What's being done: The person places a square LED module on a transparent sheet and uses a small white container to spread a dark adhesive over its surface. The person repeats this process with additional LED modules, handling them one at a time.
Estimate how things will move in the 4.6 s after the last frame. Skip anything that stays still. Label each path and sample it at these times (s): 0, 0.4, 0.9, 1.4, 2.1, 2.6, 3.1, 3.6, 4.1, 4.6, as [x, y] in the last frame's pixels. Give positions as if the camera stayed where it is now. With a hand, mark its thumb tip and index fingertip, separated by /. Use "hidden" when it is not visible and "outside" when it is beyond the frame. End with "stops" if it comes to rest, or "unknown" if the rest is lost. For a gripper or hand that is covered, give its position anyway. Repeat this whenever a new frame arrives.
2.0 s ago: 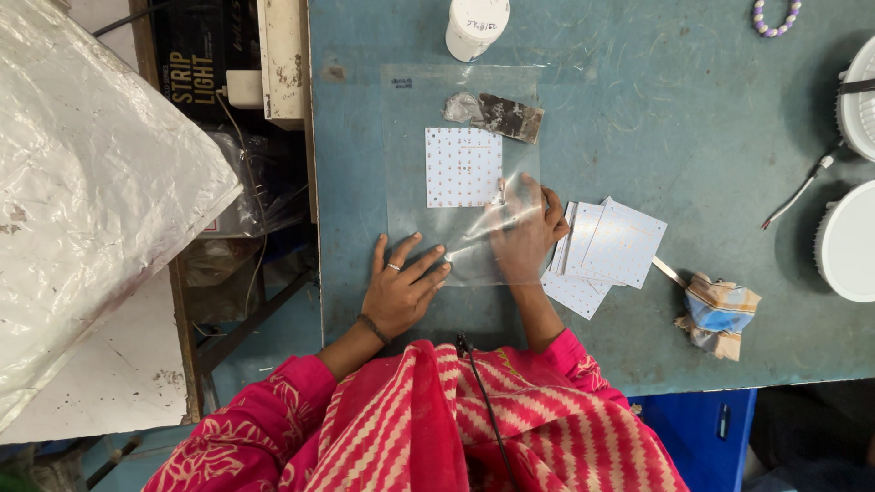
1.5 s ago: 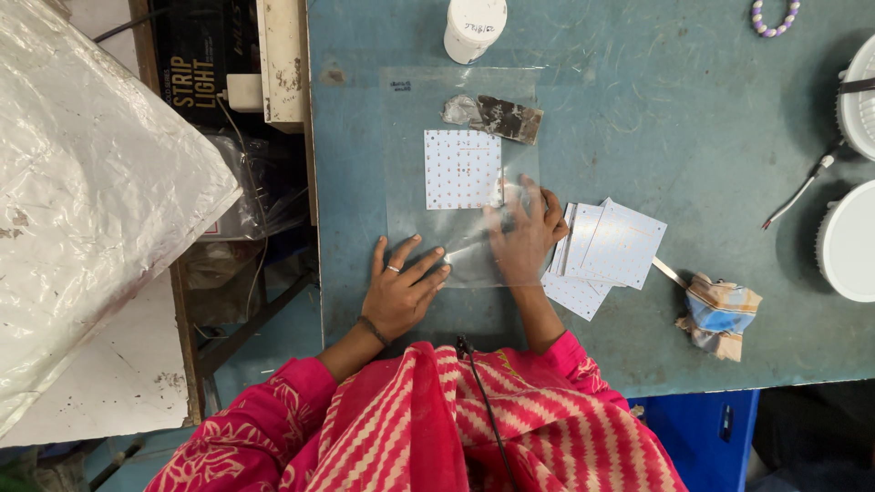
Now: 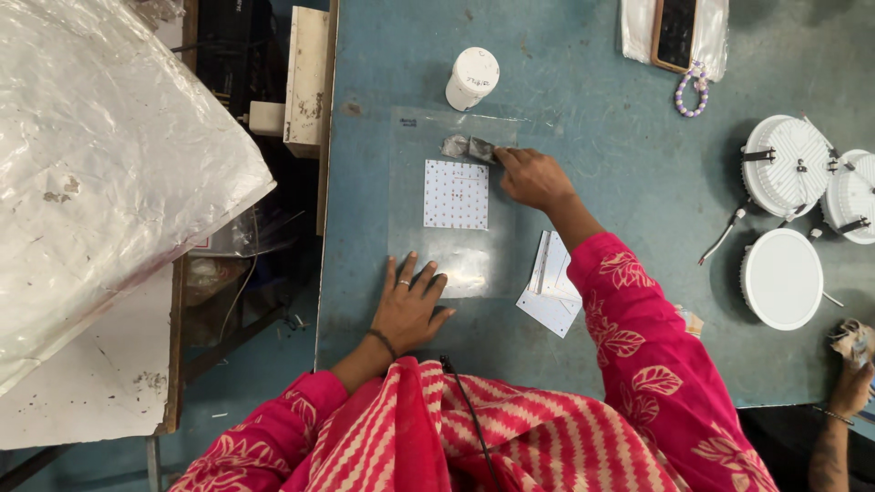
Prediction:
dark metal scraper blade: [489, 153] [502, 149] [522, 167] [524, 162] [522, 173] [506, 188] [473, 134] [453, 148] [445, 218] [465, 142]
small white jar: [472, 78] [472, 78] [496, 79] [497, 90] [480, 87] stops
left hand: [453, 312]/[442, 276] [445, 261]/[443, 241] [477, 101]/[509, 69] [481, 120]/[515, 72] [471, 340]/[466, 282] [471, 329]/[459, 272] stops
right hand: [508, 172]/[502, 148] [520, 156]/[512, 145] [522, 178]/[523, 173] [521, 175]/[522, 166] [526, 181]/[522, 165] [506, 190]/[504, 184] [481, 146]/[472, 135] [464, 152]/[454, 147] [464, 220]/[442, 219] [485, 161]/[468, 150]

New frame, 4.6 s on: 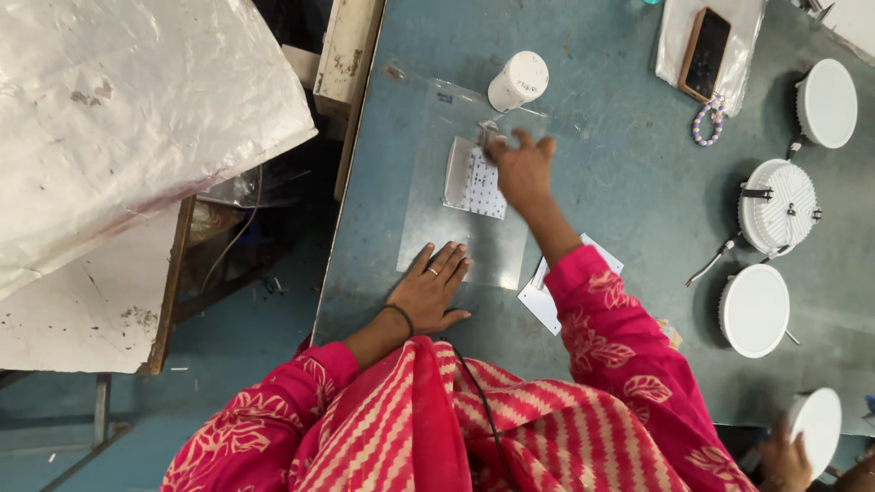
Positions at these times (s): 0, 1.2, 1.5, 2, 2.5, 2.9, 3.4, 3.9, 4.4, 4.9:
dark metal scraper blade: [491, 134] [483, 142] [474, 203] [498, 131] [478, 187] [499, 162] [494, 215] [476, 157] [516, 162] [493, 185]
right hand: [507, 156]/[492, 143] [505, 154]/[483, 144] [487, 212]/[468, 206] [516, 140]/[501, 130] [502, 195]/[475, 189] [512, 175]/[493, 169] [509, 227]/[490, 218] [487, 153]/[469, 152] [526, 162]/[504, 168] [516, 171]/[491, 182]

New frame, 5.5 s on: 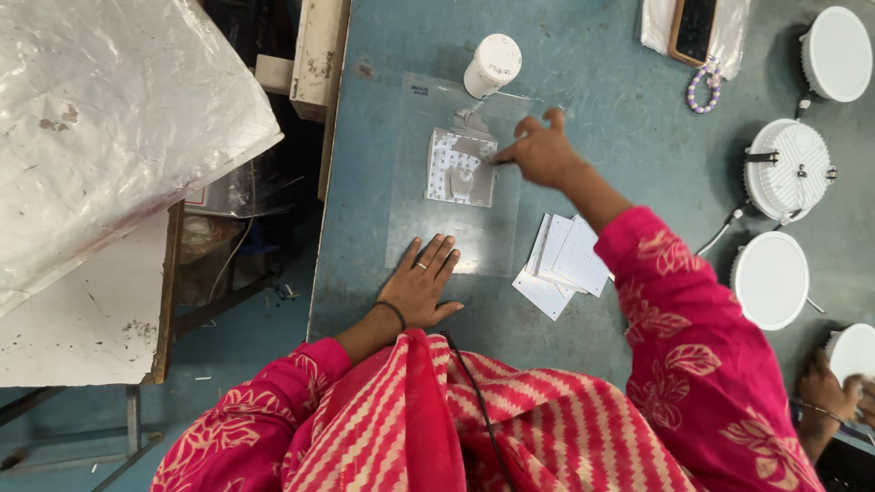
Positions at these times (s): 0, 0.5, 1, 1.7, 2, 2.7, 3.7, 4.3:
dark metal scraper blade: [500, 160] [501, 160] [486, 137] [488, 139] [486, 155] [483, 197] [488, 201] [446, 132]
right hand: [522, 160]/[495, 162] [516, 163]/[497, 152] [498, 140]/[480, 140] [504, 145]/[483, 142] [504, 157]/[484, 152] [498, 201]/[480, 197] [499, 188]/[481, 195] [470, 128]/[443, 130]

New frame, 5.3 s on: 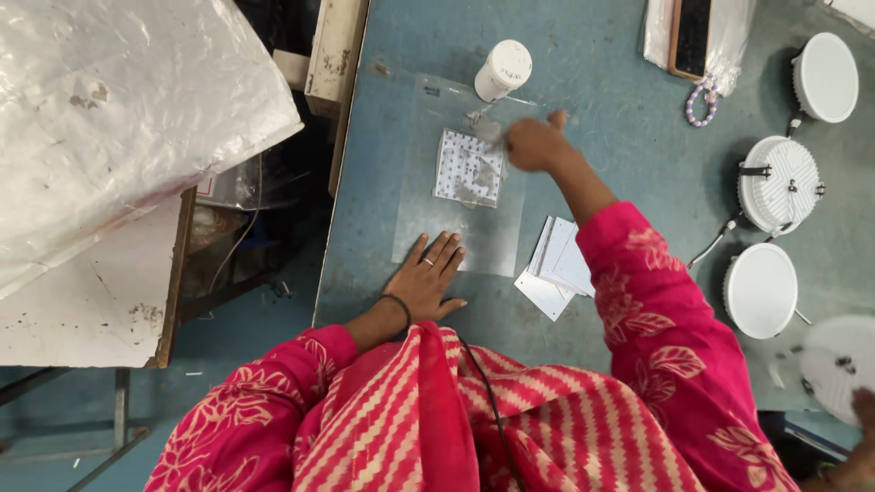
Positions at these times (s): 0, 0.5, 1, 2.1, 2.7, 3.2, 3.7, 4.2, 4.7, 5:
dark metal scraper blade: [500, 142] [449, 188] [487, 158] [505, 193] [501, 209] [511, 103] [509, 93] stops
transparent stencil sheet: [466, 175] [466, 175] [466, 175] [466, 175] [466, 175] [477, 180] [475, 166] [481, 161] [516, 112] [548, 115]
square white LED board: [470, 168] [470, 168] [470, 168] [470, 168] [470, 168] [470, 168] [470, 168] [470, 168] [474, 177] [500, 162]
left hand: [463, 301]/[460, 246] [464, 300]/[460, 245] [466, 299]/[462, 244] [465, 298]/[460, 244] [465, 299]/[462, 244] [443, 278]/[455, 263] [464, 265]/[470, 250] [455, 232]/[461, 227] [524, 128]/[523, 119] [512, 123]/[514, 121]
right hand: [514, 155]/[491, 154] [465, 187]/[449, 189] [492, 163]/[479, 162] [511, 192]/[495, 191] [508, 205]/[492, 203] [512, 115]/[542, 44] [512, 252]/[545, 224] [554, 234]/[548, 220] [469, 167]/[486, 139] [435, 172]/[440, 136]

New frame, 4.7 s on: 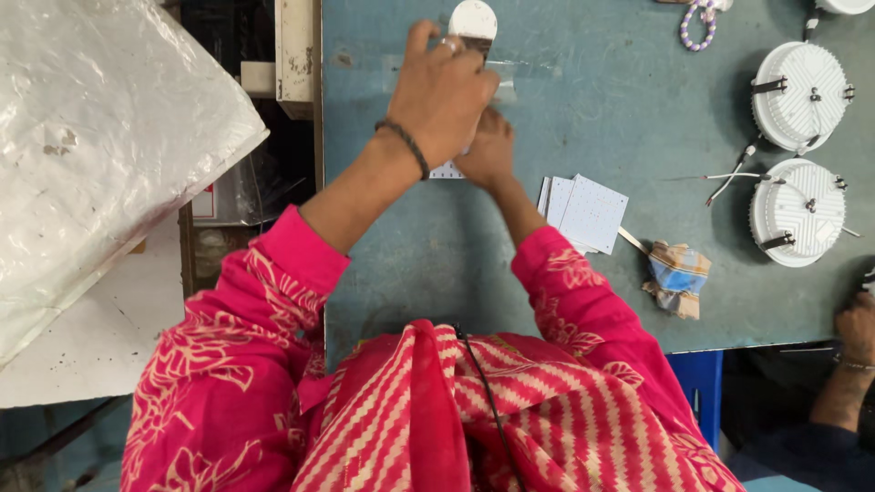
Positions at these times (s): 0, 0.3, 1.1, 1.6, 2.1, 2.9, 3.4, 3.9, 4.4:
transparent stencil sheet: [472, 82] [504, 81] [468, 117] [456, 153] [445, 131] [447, 157] stops
square white LED board: [448, 157] [470, 137] [610, 85] stops
square white LED board: [593, 215] [593, 215] [559, 241] [453, 216] [430, 175] [441, 170] stops
left hand: [480, 101]/[477, 90] [464, 99]/[467, 95] [464, 170]/[464, 171] [456, 210]/[455, 207] [427, 221]/[437, 216] [415, 259]/[423, 241] [413, 261]/[423, 238] [410, 256]/[417, 238] [409, 256]/[415, 245]
right hand: [448, 143]/[461, 110] [408, 158]/[406, 118] [517, 266]/[551, 239] [424, 265]/[429, 235] [442, 246]/[448, 207] [455, 200]/[461, 166] [465, 193]/[480, 157] [467, 202]/[485, 169] [461, 195]/[480, 166]

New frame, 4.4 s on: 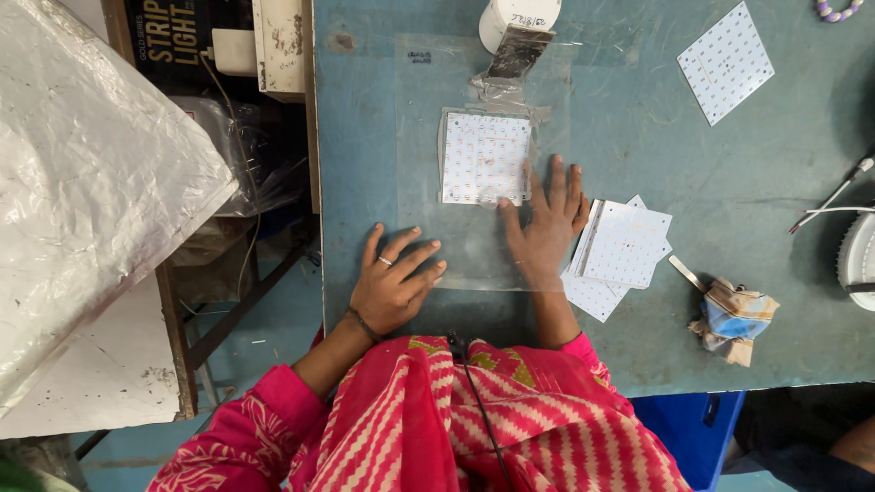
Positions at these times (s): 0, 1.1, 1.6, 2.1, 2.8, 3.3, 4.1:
transparent stencil sheet: [483, 163] [460, 160] [505, 126] [512, 129] [489, 161] stops
square white LED board: [485, 159] [466, 157] [484, 136] [485, 136] [490, 156] stops
left hand: [434, 280]/[441, 267] [413, 269]/[417, 252] [429, 209]/[432, 191] [443, 209]/[448, 193] [432, 281]/[448, 268] [440, 291]/[452, 277] [439, 293]/[452, 278]
right hand: [502, 202]/[528, 166] [489, 202]/[508, 162] [506, 180]/[527, 147] [503, 178]/[525, 151] [516, 201]/[533, 165] [512, 202]/[528, 165] [510, 201]/[525, 162]

